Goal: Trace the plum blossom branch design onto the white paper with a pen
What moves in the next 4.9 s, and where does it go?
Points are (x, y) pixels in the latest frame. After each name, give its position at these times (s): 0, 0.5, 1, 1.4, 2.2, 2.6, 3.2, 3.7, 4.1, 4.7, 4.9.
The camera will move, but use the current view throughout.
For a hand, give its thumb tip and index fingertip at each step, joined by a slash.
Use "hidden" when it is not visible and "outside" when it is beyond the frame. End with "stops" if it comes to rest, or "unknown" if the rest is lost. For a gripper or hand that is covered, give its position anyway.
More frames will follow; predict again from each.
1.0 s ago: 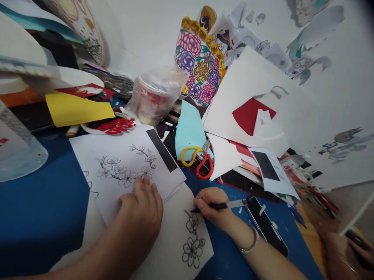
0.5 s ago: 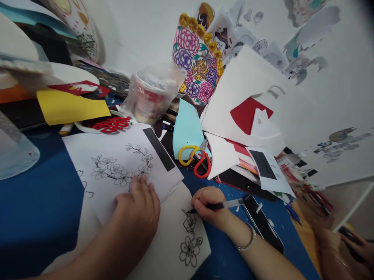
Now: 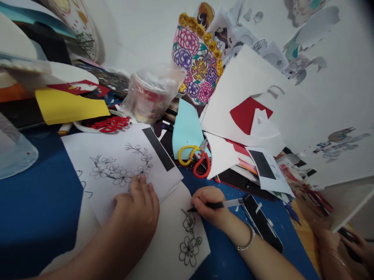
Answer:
right hand: (191, 199)/(205, 215) (191, 197)/(204, 214) (193, 196)/(204, 214) (193, 196)/(204, 214) (194, 193)/(204, 212) stops

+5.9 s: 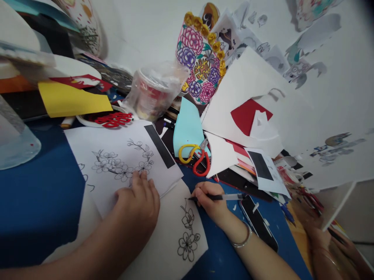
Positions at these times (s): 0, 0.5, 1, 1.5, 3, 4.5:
right hand: (195, 189)/(207, 204) (196, 189)/(205, 206) (199, 190)/(201, 202) (193, 198)/(202, 213) (191, 196)/(201, 214) (194, 192)/(202, 213)

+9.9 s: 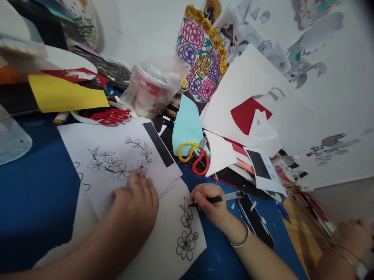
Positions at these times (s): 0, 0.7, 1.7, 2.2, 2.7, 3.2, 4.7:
right hand: (195, 193)/(203, 210) (195, 190)/(204, 208) (195, 188)/(204, 207) (194, 187)/(203, 207) (193, 187)/(201, 207) (196, 188)/(199, 204) (194, 187)/(206, 201)

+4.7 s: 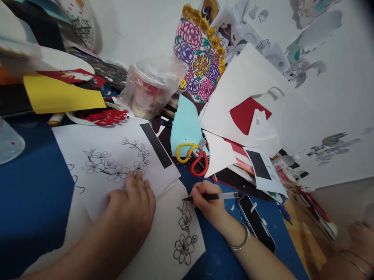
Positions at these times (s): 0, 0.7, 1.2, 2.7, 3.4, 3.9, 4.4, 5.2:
right hand: (193, 189)/(205, 203) (192, 189)/(205, 203) (192, 191)/(205, 204) (192, 196)/(205, 211) (192, 194)/(206, 209) (193, 192)/(203, 207) stops

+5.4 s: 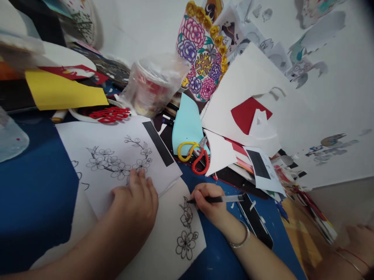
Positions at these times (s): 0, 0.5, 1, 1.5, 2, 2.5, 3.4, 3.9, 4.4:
black pen with clear barrel: (216, 199) (215, 198) (216, 198) (217, 198) (216, 200) (216, 199) (244, 203) (196, 219) (157, 232)
left hand: (141, 199)/(148, 182) (141, 198)/(149, 181) (141, 198)/(149, 181) (141, 203)/(148, 182) (140, 202)/(148, 182) (140, 199)/(148, 182) (138, 197)/(147, 181) (138, 189)/(147, 179) (152, 188)/(159, 177)
right hand: (195, 191)/(206, 206) (194, 191)/(206, 205) (195, 191)/(207, 206) (195, 191)/(207, 205) (194, 193)/(207, 207) (194, 193)/(207, 207) (223, 181)/(212, 183) unknown

